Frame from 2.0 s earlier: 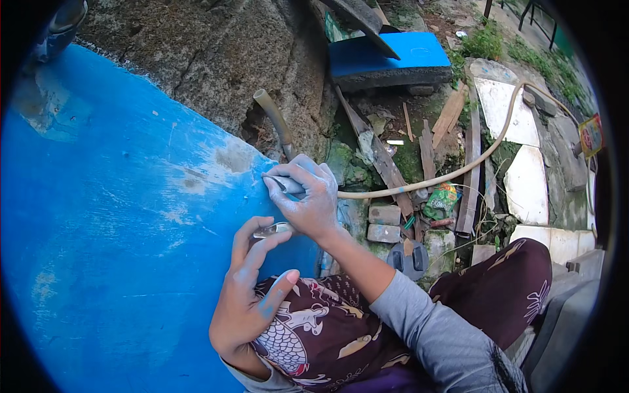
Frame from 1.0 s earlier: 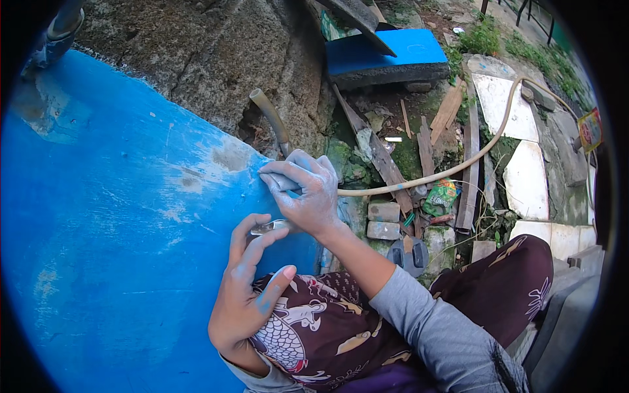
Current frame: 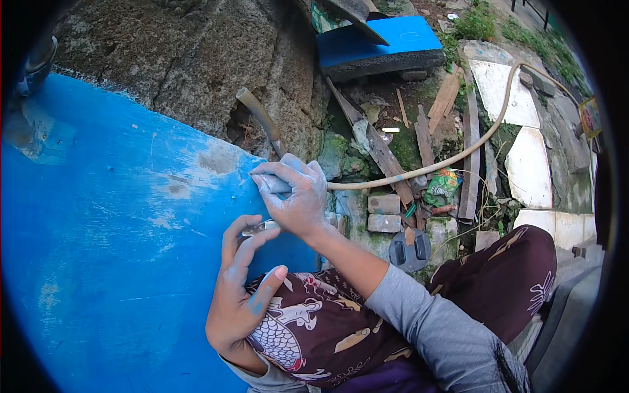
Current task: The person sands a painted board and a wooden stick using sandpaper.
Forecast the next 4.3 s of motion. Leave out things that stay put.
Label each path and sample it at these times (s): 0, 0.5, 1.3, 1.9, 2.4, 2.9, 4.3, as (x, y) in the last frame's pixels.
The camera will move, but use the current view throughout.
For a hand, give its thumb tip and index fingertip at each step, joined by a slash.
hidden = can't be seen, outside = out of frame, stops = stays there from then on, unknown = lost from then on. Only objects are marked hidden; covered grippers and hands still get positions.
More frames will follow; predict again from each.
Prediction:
folded grey-blue sandpaper: (272, 183) (288, 170) (295, 179) (306, 188) (315, 201) (312, 202) (310, 198)
right hand: (260, 182)/(260, 176) (273, 168)/(273, 163) (283, 176)/(287, 174) (298, 188)/(304, 184) (305, 199)/(312, 196) (302, 199)/(307, 197) (302, 197)/(307, 197)

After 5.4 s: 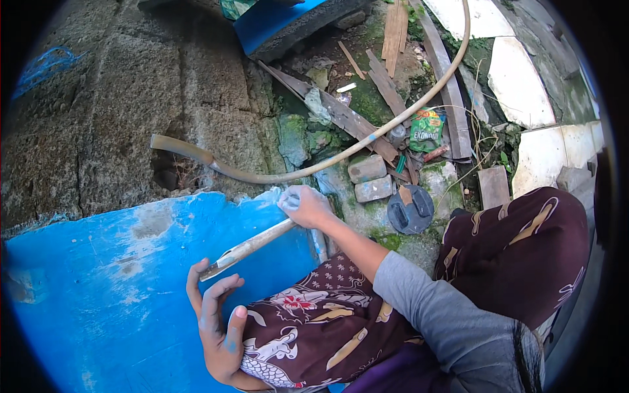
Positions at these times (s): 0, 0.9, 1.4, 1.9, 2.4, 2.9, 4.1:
folded grey-blue sandpaper: (290, 200) (291, 200) (270, 210) (281, 199) (269, 208) stops
right hand: (279, 204)/(285, 200) (277, 204)/(282, 201) (261, 211)/(266, 208) (271, 204)/(276, 201) (260, 209)/(265, 204) (256, 202)/(263, 196) (260, 205)/(270, 199)

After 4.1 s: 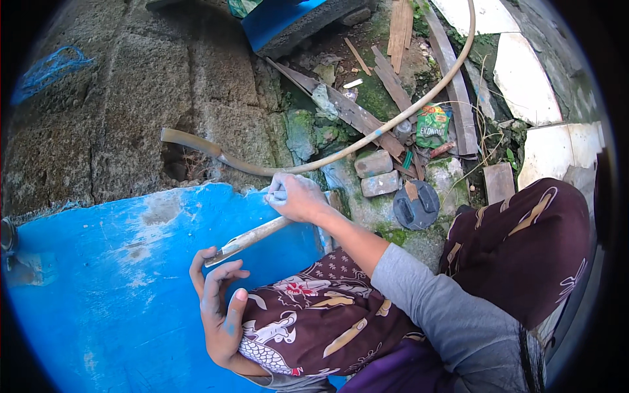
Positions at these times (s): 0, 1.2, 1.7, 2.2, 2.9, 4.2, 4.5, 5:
folded grey-blue sandpaper: (276, 196) (285, 194) (278, 199) (284, 195) (287, 194) (294, 193) (282, 196) (281, 188)
right hand: (267, 198)/(277, 191) (276, 195)/(284, 191) (267, 202)/(277, 198) (273, 200)/(282, 194) (276, 200)/(282, 194) (288, 202)/(291, 193) (271, 203)/(276, 195) (273, 191)/(280, 183)

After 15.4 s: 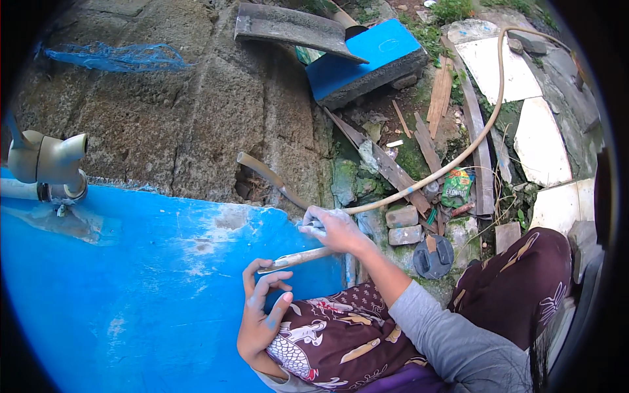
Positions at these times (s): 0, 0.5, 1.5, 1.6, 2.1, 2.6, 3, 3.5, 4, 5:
folded grey-blue sandpaper: (313, 224) (322, 225) (335, 216) (335, 222) (335, 223) (331, 225) (330, 221) (326, 221) (331, 223) (336, 224)
right hand: (304, 229)/(310, 221) (317, 233)/(312, 222) (324, 222)/(333, 217) (327, 227)/(335, 222) (326, 227)/(333, 222) (323, 229)/(329, 225) (317, 228)/(321, 225) (317, 226)/(322, 224) (319, 229)/(324, 225) (324, 231)/(331, 228)

